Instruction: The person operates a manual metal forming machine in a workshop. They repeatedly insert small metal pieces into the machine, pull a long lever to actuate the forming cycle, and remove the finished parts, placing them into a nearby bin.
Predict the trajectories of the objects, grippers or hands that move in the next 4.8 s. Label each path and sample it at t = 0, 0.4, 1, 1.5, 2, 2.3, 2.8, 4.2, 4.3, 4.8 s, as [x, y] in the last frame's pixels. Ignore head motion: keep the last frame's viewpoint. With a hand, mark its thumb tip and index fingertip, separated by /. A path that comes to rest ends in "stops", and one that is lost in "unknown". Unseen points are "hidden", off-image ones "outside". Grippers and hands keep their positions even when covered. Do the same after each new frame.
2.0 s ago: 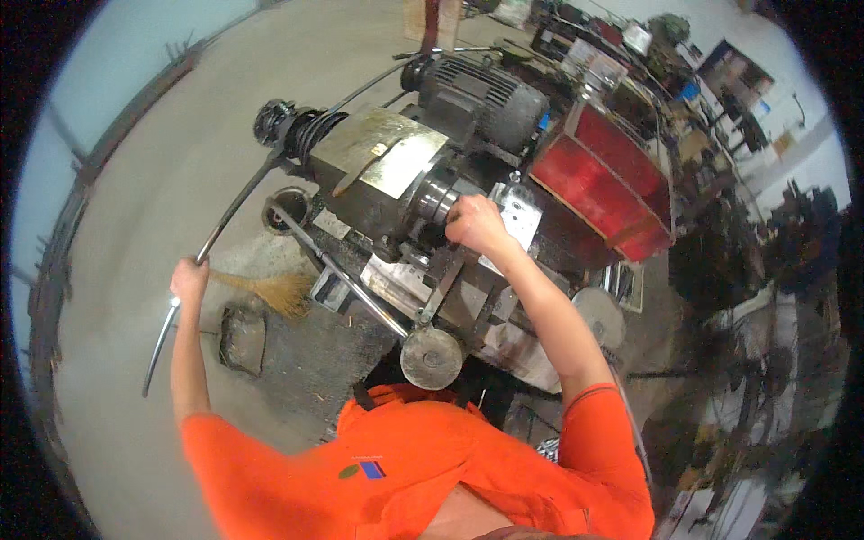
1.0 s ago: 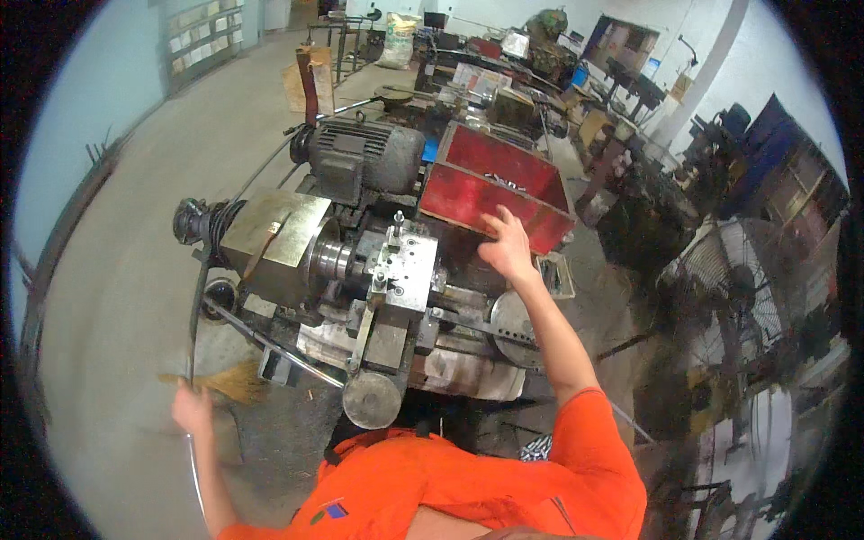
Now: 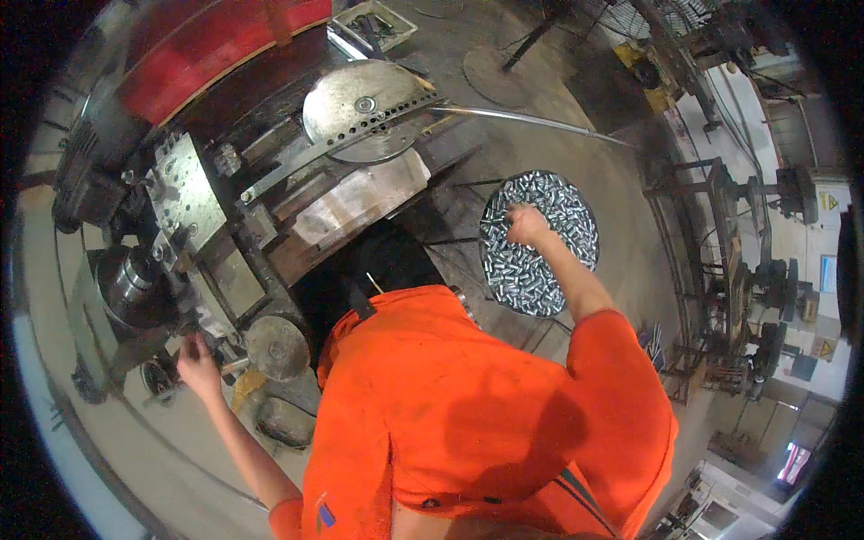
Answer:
long curved clamping lever: [162, 439] [162, 439] [162, 439] [162, 439] [162, 439] [162, 439] [162, 439] [165, 443] [168, 443] [151, 453]
small metal piece: hidden hidden hidden hidden [491, 205] [330, 248] [259, 276] [168, 255] [169, 248] [158, 250]
left hand: [196, 334]/[192, 334] [195, 335]/[190, 335] [194, 335]/[191, 335] [194, 335]/[189, 336] [187, 341]/[187, 337] [249, 281]/[270, 279] [249, 276]/[268, 278] [230, 462]/[230, 466] [231, 464]/[231, 468] [197, 487]/[194, 486]
right hand: [513, 233]/[510, 222] [509, 224]/[508, 207] [498, 221]/[504, 216] [494, 213]/[497, 210] [500, 203]/[491, 202] [396, 270]/[346, 250] [307, 306]/[267, 287] [175, 256]/[172, 249] [177, 253]/[174, 247] [174, 260]/[165, 255]

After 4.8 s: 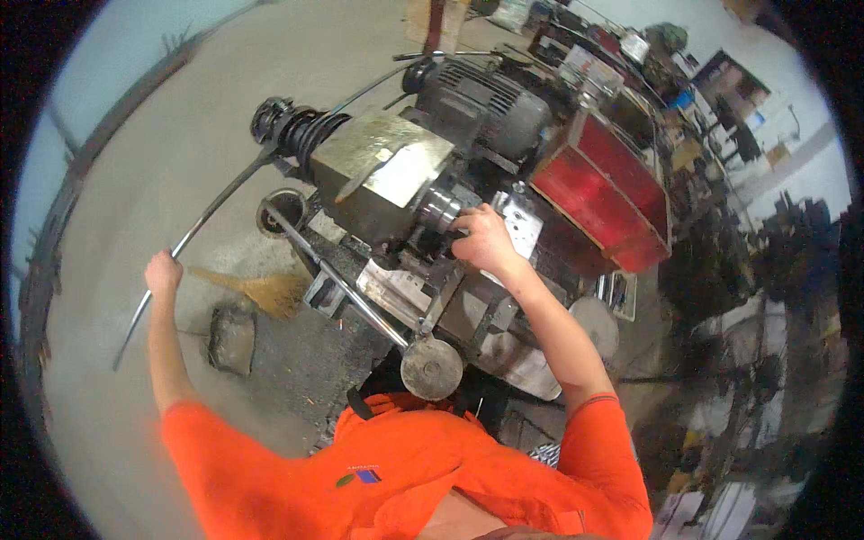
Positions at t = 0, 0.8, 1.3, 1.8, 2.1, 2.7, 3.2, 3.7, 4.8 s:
long curved clamping lever: [216, 207] [232, 238] stops
steel feed lever on large disc: hidden [627, 430] [563, 437] [551, 437] [572, 435] [625, 423] [626, 426] [631, 433] [631, 433]
steel tool slide block: [517, 229] [491, 237] [481, 231] [471, 226] [470, 228] [504, 241] [514, 240] stops
left hand: [171, 258]/[170, 253] [296, 279]/[293, 269] [300, 227]/[297, 232] [288, 228]/[287, 232] [294, 228]/[289, 236] [301, 279]/[291, 275] [313, 298]/[304, 287] [286, 278]/[284, 270] [204, 261]/[202, 281]
right hand: [461, 245]/[457, 231] [608, 410]/[622, 393] [550, 459]/[553, 459] [531, 455]/[532, 448] [562, 454]/[571, 448] [597, 419]/[627, 408] [601, 422]/[626, 413] [571, 318]/[580, 289] [449, 241]/[455, 230]

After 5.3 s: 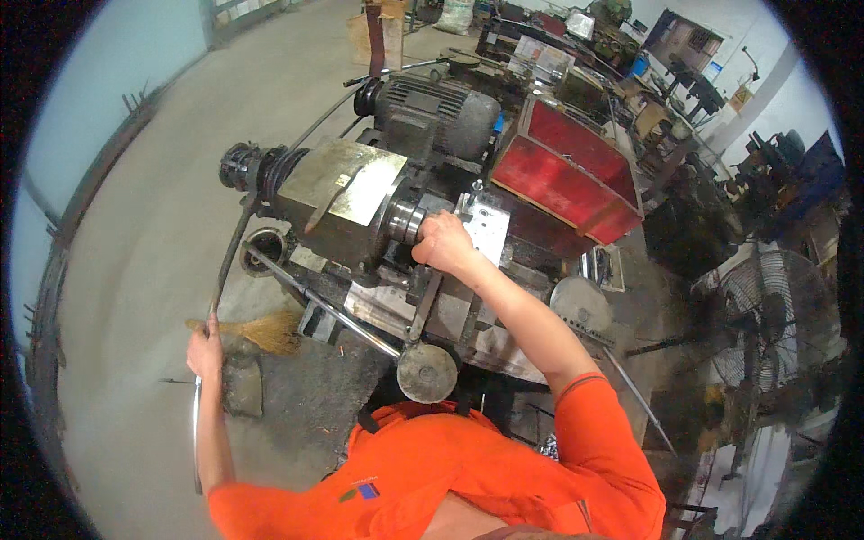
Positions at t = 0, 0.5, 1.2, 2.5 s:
long curved clamping lever: [224, 270] [235, 281] [243, 269] hidden
left hand: [213, 314]/[205, 328] [241, 331]/[224, 339] [240, 338]/[223, 337] [367, 301]/[361, 297]
right hand: [426, 249]/[431, 243] [432, 247]/[434, 241] [570, 202]/[587, 168] [583, 455]/[586, 449]

